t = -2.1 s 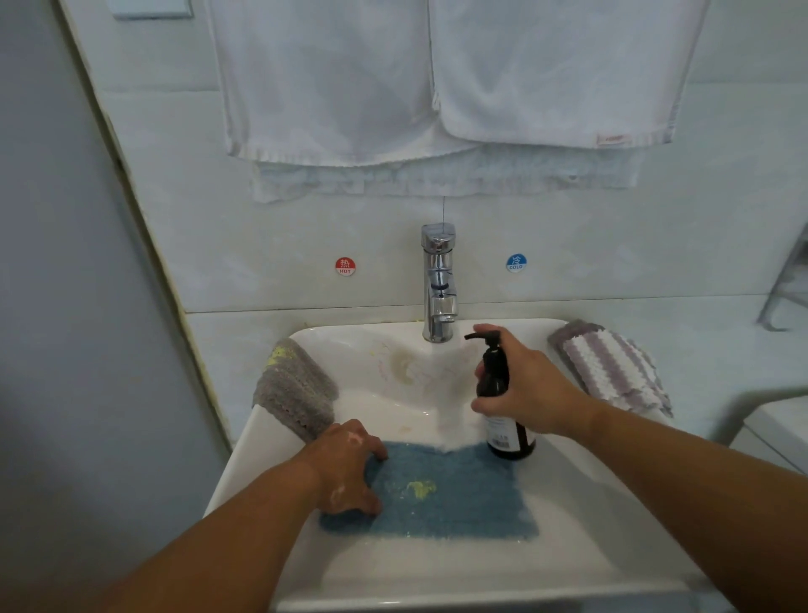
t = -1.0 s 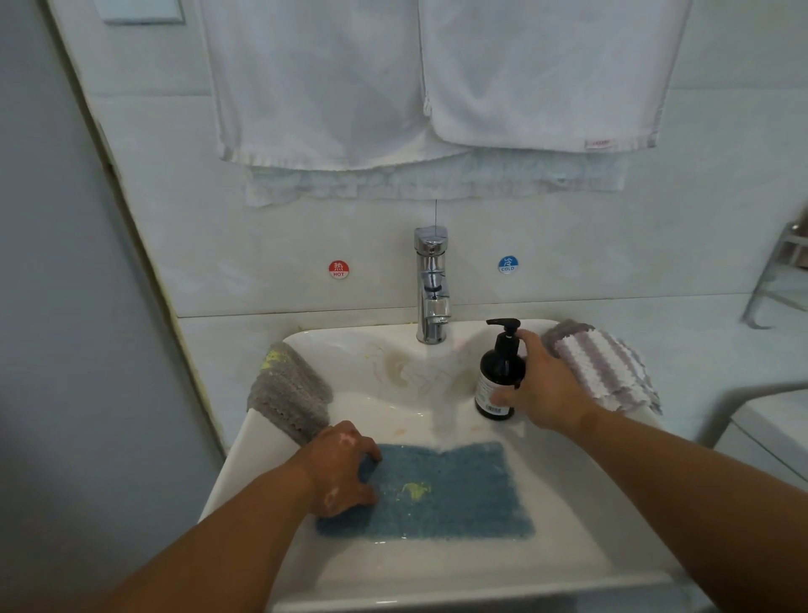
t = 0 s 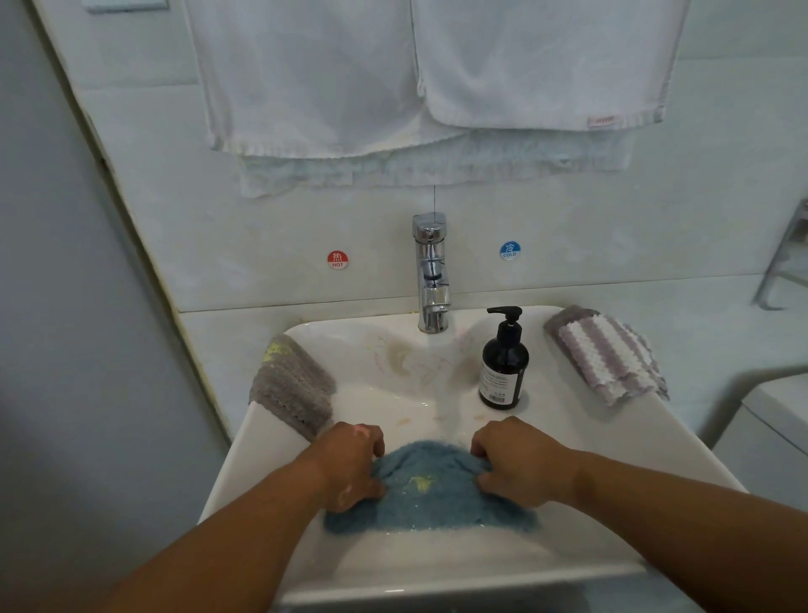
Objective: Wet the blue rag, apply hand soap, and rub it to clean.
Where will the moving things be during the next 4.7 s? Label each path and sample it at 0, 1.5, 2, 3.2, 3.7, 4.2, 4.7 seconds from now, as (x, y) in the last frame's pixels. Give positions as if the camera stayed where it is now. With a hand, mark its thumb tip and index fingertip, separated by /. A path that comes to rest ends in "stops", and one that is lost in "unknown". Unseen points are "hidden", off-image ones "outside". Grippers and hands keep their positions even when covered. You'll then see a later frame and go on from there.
blue rag: (428, 487) (440, 356) (430, 362) (425, 361) (438, 363) (446, 370) (445, 369)
left hand: (382, 486)/(381, 453) (426, 340)/(437, 351) (411, 338)/(420, 345) (408, 332)/(411, 338) (424, 352)/(432, 361) (437, 362)/(444, 370) (438, 351)/(444, 360)
right hand: (480, 472)/(484, 471) (448, 322)/(444, 341) (436, 353)/(432, 363) (434, 353)/(428, 363) (446, 348)/(442, 353) (451, 348)/(447, 352) (452, 342)/(449, 350)

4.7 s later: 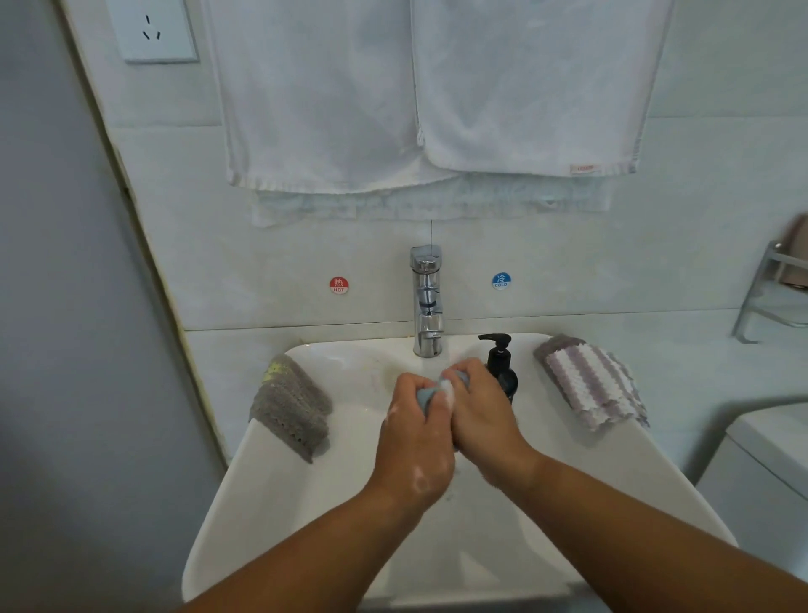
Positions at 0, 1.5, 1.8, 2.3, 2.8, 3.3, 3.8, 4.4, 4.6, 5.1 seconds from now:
blue rag: (437, 392) (430, 399) (426, 393) (427, 398) (434, 399) (441, 397) (437, 411) (426, 431) (431, 434) (428, 448)
left hand: (431, 375)/(436, 384) (416, 385)/(418, 388) (413, 369)/(415, 370) (418, 382)/(418, 387) (416, 389)/(424, 394) (429, 384)/(434, 388) (417, 386)/(419, 388) (366, 423)/(369, 402) (377, 417)/(378, 399) (418, 406)/(425, 382)
right hand: (444, 367)/(441, 374) (436, 373)/(430, 376) (438, 390)/(432, 396) (436, 384)/(430, 386) (445, 357)/(440, 360) (448, 366)/(443, 370) (444, 355)/(446, 358) (470, 390)/(467, 381) (473, 385)/(471, 373) (410, 399)/(421, 380)

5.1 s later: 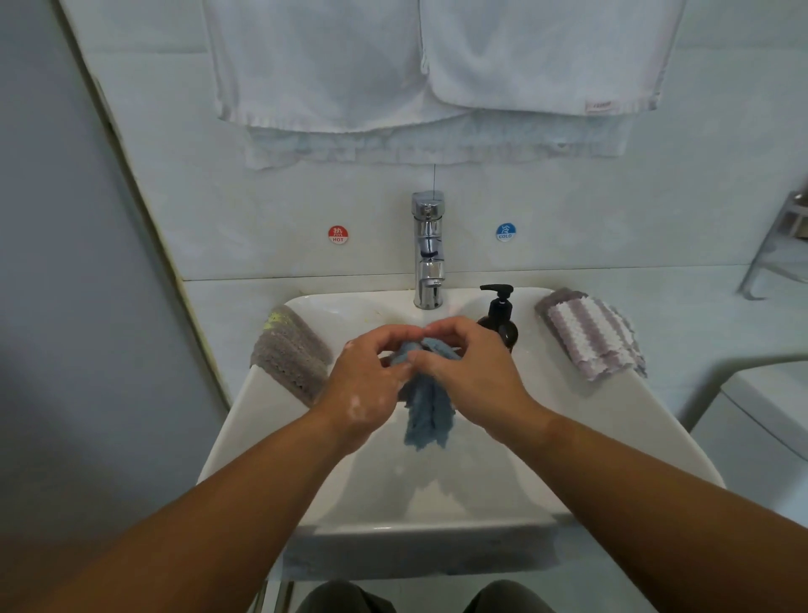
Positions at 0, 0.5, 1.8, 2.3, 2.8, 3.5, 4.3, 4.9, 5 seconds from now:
blue rag: (427, 392) (432, 376) (439, 348) (424, 351) (430, 338) (427, 352) (446, 359) (421, 356) (431, 355)
left hand: (418, 353)/(426, 329) (406, 356)/(392, 325) (428, 318)/(432, 325) (403, 309)/(410, 316) (418, 326)/(425, 332) (409, 316)/(412, 320) (432, 329)/(437, 338) (401, 323)/(406, 329) (419, 340)/(424, 348)
right hand: (410, 345)/(421, 327) (432, 342)/(438, 313) (448, 310)/(441, 338) (429, 330)/(429, 349) (431, 323)/(431, 330) (436, 341)/(435, 360) (450, 337)/(449, 356) (424, 338)/(425, 354) (431, 323)/(432, 338)

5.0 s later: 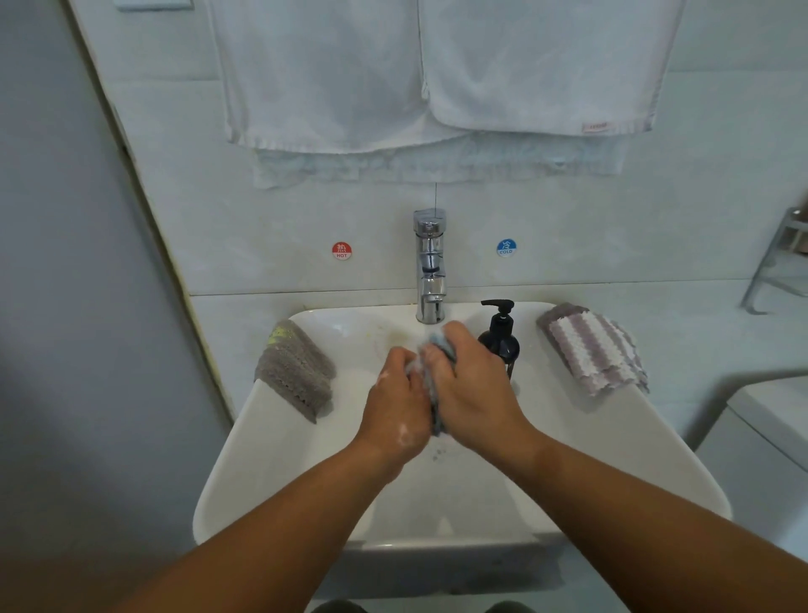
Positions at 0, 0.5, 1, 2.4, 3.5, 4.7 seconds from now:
blue rag: (432, 370) (445, 360) (441, 361) (427, 363) (440, 359) (438, 362)
left hand: (420, 356)/(426, 364) (424, 341)/(431, 345) (423, 331)/(431, 336) (409, 340)/(416, 343) (423, 330)/(431, 332) (419, 337)/(425, 338)
right hand: (432, 338)/(433, 353) (451, 330)/(447, 351) (442, 359)/(441, 376) (432, 355)/(434, 375) (439, 353)/(439, 373) (436, 358)/(434, 378)

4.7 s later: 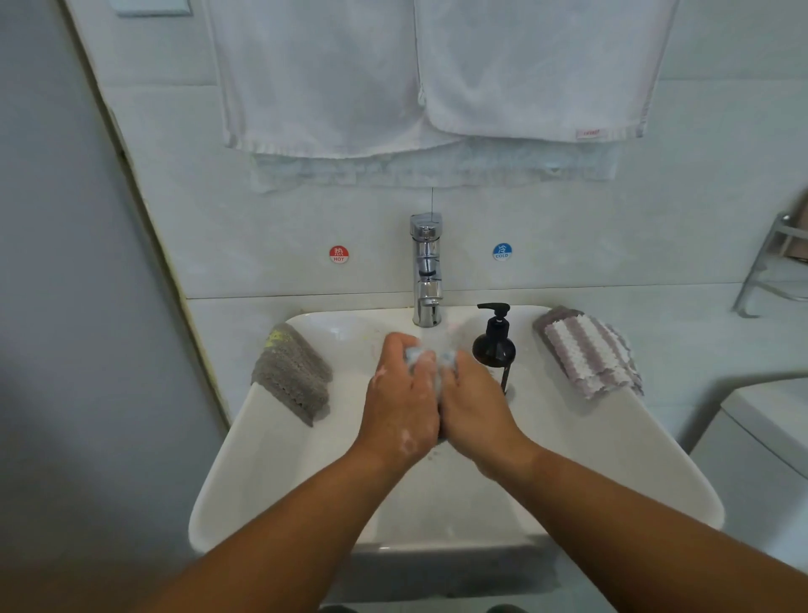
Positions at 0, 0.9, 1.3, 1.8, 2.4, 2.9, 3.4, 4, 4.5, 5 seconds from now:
blue rag: (434, 365) (427, 370) (430, 370) (444, 395) (422, 378) (419, 377) (436, 366) (431, 365) (420, 375) (436, 369)
left hand: (416, 340)/(422, 342) (405, 332)/(409, 332) (407, 333)/(412, 333) (422, 363)/(417, 358) (391, 335)/(390, 329) (400, 330)/(404, 338) (416, 341)/(427, 354) (415, 328)/(418, 335) (398, 339)/(403, 345) (416, 354)/(429, 362)
right hand: (433, 361)/(430, 381) (432, 362)/(428, 383) (432, 364)/(426, 392) (432, 340)/(431, 345) (431, 357)/(429, 343) (425, 351)/(423, 375) (443, 327)/(437, 348) (436, 354)/(425, 370) (431, 357)/(425, 368) (450, 335)/(439, 346)

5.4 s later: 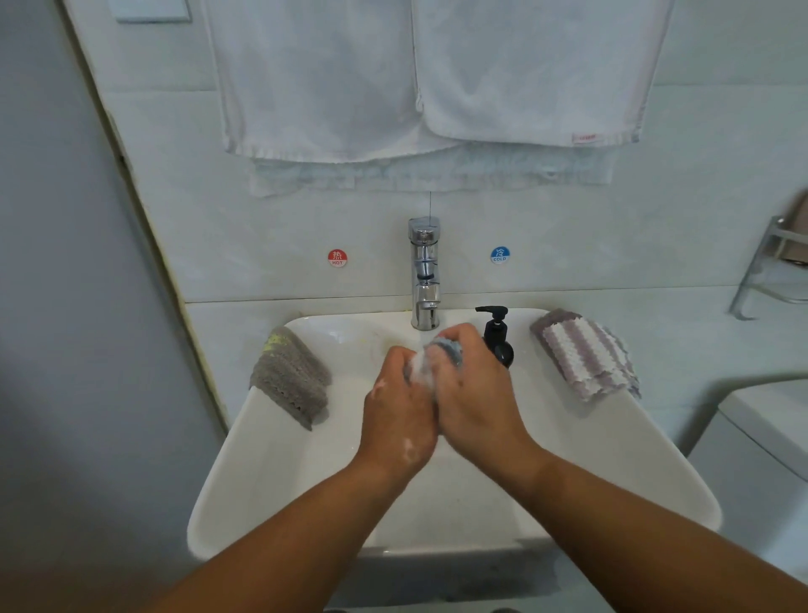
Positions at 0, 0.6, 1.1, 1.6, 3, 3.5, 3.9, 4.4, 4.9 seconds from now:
blue rag: (431, 364) (433, 366) (425, 374) (429, 372) (442, 385) (440, 376) (428, 377) (424, 382) (427, 384)
left hand: (417, 358)/(424, 363) (417, 344)/(423, 344) (399, 338)/(407, 338) (410, 359)/(421, 356) (423, 359)/(432, 362) (425, 343)/(423, 341) (425, 351)/(412, 332) (418, 358)/(409, 340) (422, 361)/(412, 342)
right hand: (437, 341)/(432, 340) (443, 368)/(434, 383) (440, 362)/(431, 374) (442, 345)/(436, 348) (455, 349)/(449, 354) (457, 335)/(448, 338) (445, 325)/(453, 322) (420, 230)/(427, 221) (423, 213)/(424, 210)

